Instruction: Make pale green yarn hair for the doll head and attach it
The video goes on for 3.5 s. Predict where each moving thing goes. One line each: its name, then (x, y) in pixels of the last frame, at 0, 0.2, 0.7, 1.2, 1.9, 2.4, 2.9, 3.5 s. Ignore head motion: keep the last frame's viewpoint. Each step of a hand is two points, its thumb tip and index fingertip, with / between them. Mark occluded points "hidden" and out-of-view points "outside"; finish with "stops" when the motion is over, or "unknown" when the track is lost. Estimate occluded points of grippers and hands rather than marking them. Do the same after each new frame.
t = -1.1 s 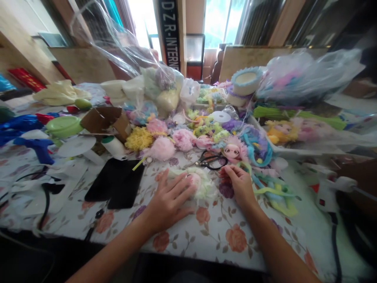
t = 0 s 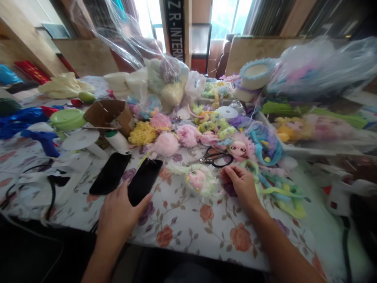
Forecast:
black smartphone: (143, 182) (141, 185) (138, 180) (134, 173) (215, 158) (220, 166) (220, 168) (214, 162)
left hand: (149, 192)/(128, 180) (139, 169)/(134, 174) unknown
right hand: (225, 166)/(223, 174) (225, 166)/(223, 173) (225, 167)/(223, 174) (223, 166)/(222, 174) (218, 184)/(213, 165) (231, 163)/(221, 166) (229, 165)/(220, 166) (216, 195)/(211, 169)

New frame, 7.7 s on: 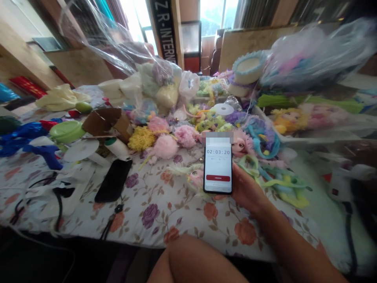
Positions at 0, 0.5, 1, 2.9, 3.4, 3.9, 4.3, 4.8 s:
black smartphone: (218, 165) (218, 162) (211, 178) (123, 175) (124, 176) stops
right hand: (229, 163)/(214, 162) (232, 162)/(215, 163) (241, 182)/(206, 173) (221, 174)/(213, 172) (222, 175)/(214, 173) (244, 154)/(241, 157) (213, 174)/(212, 172) (206, 183)/(210, 162)

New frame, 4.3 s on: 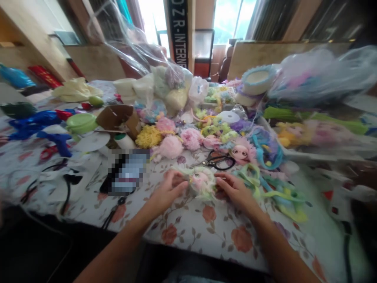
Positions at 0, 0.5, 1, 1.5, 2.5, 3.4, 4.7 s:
doll head with pale green yarn hair: (201, 182) (199, 182) (213, 179) (218, 187) (213, 169) (212, 169) (210, 164)
left hand: (188, 182)/(184, 178) (192, 180)/(186, 170) (203, 176)/(198, 165) (217, 182)/(218, 157) (214, 172)/(206, 159) (211, 175)/(204, 159) (209, 164)/(203, 157)
right hand: (215, 179)/(213, 177) (208, 187)/(213, 166) unknown

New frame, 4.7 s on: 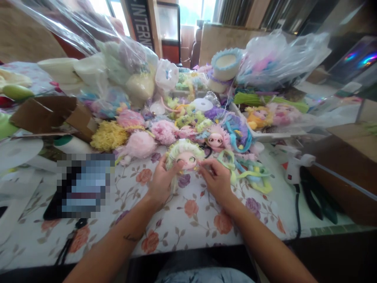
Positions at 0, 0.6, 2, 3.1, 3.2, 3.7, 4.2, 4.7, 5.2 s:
doll head with pale green yarn hair: (186, 158) (183, 159) (193, 164) (201, 159) (202, 158) (212, 152) (197, 162) (203, 158) (190, 172)
left hand: (184, 159)/(178, 152) (176, 156)/(183, 157) (192, 169)/(188, 157) (183, 170)/(189, 163) (184, 171)/(190, 165) (168, 161)/(168, 164) (187, 165)/(183, 166) (175, 192)/(176, 186) (187, 170)/(185, 158)
right hand: (200, 166)/(200, 168) (188, 187)/(189, 191) (196, 170)/(203, 157) (207, 158)/(209, 153) (208, 157)/(210, 153) (218, 153)/(220, 148) (202, 163)/(207, 155) (208, 159)/(215, 151) (194, 172)/(199, 164)

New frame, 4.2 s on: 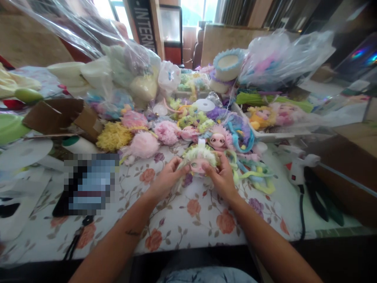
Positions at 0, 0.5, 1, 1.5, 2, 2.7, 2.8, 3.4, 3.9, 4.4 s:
doll head with pale green yarn hair: (200, 162) (206, 158) (193, 171) (196, 168) (198, 166) (201, 164) stops
left hand: (190, 165)/(185, 166) (178, 191)/(179, 185) (189, 170)/(188, 158) (189, 166)/(185, 159) (187, 166)/(184, 165) (189, 165)/(189, 165) (188, 164)/(189, 164) (186, 163)/(186, 163) (186, 162)/(186, 166) (189, 162)/(187, 159)
right hand: (204, 163)/(209, 155) (210, 159)/(217, 151) (196, 172)/(201, 163) (199, 167)/(206, 162) (202, 164)/(209, 159) (207, 161)/(213, 157) (207, 160)/(213, 157) (204, 163)/(210, 158) (203, 163)/(211, 157) (201, 166)/(215, 156)

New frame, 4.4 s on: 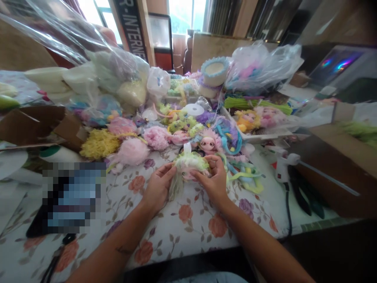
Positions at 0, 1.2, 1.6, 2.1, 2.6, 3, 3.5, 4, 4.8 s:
doll head with pale green yarn hair: (191, 167) (191, 167) (192, 165) (179, 164) (186, 164) (190, 160) (176, 165) (188, 155) (172, 163)
left hand: (179, 167)/(177, 164) (178, 169)/(178, 170) (171, 164)/(173, 160) (174, 167)/(165, 152) (181, 170)/(170, 153) (163, 161)/(174, 157) (174, 171)/(177, 155) (187, 174)/(195, 168) (172, 162)/(173, 164)
right hand: (191, 170)/(205, 160) (195, 167)/(206, 157) (196, 165)/(207, 156) (189, 177)/(197, 154) (186, 172)/(188, 162) (197, 168)/(196, 154) (186, 172)/(176, 162) (188, 158)/(191, 149) (185, 169)/(189, 154)

